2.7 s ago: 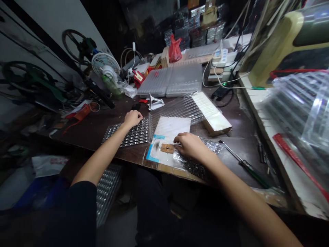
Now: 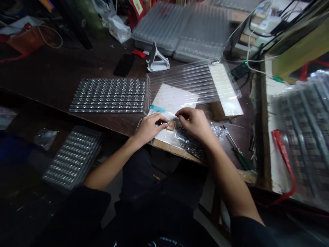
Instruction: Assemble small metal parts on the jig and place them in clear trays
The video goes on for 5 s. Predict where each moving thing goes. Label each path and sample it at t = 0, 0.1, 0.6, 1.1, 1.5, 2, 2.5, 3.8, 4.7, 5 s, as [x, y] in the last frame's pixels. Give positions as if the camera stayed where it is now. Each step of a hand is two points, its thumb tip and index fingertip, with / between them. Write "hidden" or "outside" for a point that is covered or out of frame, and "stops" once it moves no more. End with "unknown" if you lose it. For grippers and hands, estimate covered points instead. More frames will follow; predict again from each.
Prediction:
small metal part: [165, 123] [165, 124] [159, 119] [163, 121] [171, 123] [171, 122] [151, 118] hidden hidden hidden
small metal part: hidden hidden hidden hidden hidden hidden hidden hidden [183, 94] [165, 121]
left hand: [167, 124]/[167, 123] [168, 125]/[167, 124] [162, 120]/[161, 118] [167, 122]/[167, 120] [174, 123]/[173, 122] [173, 123]/[173, 122] [152, 118]/[152, 116] [173, 62]/[173, 62] [184, 94]/[188, 94] [166, 122]/[165, 119]
right hand: [181, 117]/[174, 116] [179, 118]/[173, 117] [171, 123]/[165, 124] [179, 127]/[178, 125] [184, 125]/[179, 125] [185, 117]/[178, 116] [165, 126]/[161, 126] [185, 126]/[180, 127] [185, 119]/[175, 116] [181, 116]/[175, 116]

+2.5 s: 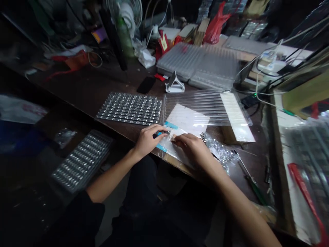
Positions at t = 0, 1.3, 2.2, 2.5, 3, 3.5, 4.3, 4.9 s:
small metal part: hidden hidden [198, 116] [178, 138] [177, 140] [171, 137] [184, 140] [170, 129]
left hand: [167, 133]/[168, 131] [190, 87]/[190, 87] [199, 116]/[202, 116] [179, 139]/[178, 136] [179, 141]/[181, 140] [171, 139]/[173, 136] [182, 140]/[183, 140] [169, 130]/[170, 128]
right hand: [177, 142]/[173, 141] [196, 145]/[191, 145] [197, 138]/[187, 134] [194, 135]/[187, 134] [186, 136]/[181, 136] [179, 142]/[176, 141] [191, 146]/[190, 147] [181, 140]/[176, 141]

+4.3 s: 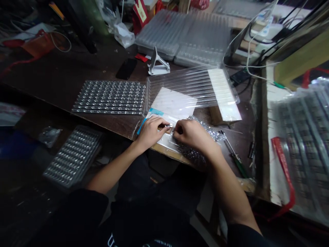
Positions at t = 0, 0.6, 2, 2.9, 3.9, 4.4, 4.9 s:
clear ribbed plastic tray: [191, 90] [191, 90] [191, 90] [191, 90] [200, 84] [58, 62] [102, 93]
small metal part: [169, 126] [153, 115] [143, 80] hidden hidden hidden hidden
left hand: [168, 126]/[168, 126] [152, 117]/[152, 114] [143, 80]/[145, 81] [164, 112]/[171, 107] [144, 92]/[151, 89] [66, 130]/[76, 126] [34, 104]/[56, 96]
right hand: [177, 131]/[176, 132] [166, 126]/[161, 128] [166, 126]/[161, 121] outside unknown

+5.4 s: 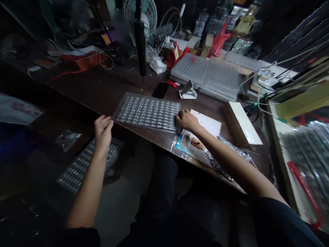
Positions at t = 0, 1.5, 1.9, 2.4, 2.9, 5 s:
clear tray filled with metal parts: [148, 112] [136, 141] [108, 165] [93, 159] [96, 156] [98, 157]
clear ribbed plastic tray: [148, 111] [138, 138] [113, 159] [94, 159] [102, 156] [98, 156]
left hand: [115, 118]/[107, 114] [119, 154]/[114, 149] [89, 192]/[87, 184] [76, 183]/[73, 182] [82, 186]/[75, 187] [82, 194]/[85, 190]

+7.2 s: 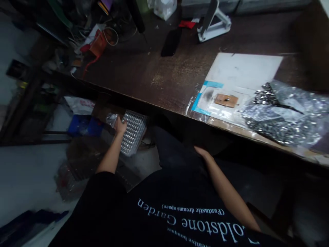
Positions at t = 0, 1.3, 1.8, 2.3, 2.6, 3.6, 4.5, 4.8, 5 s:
clear ribbed plastic tray: hidden hidden outside [195, 81] [143, 83] [165, 81] [166, 81] hidden hidden
left hand: [128, 119]/[121, 116] [199, 155]/[190, 137] [193, 149]/[189, 136] [181, 151]/[180, 142] [162, 107]/[163, 98] [177, 68]/[174, 56] [181, 68]/[177, 59] unknown
right hand: [192, 135]/[193, 133] [240, 162]/[228, 158] unknown

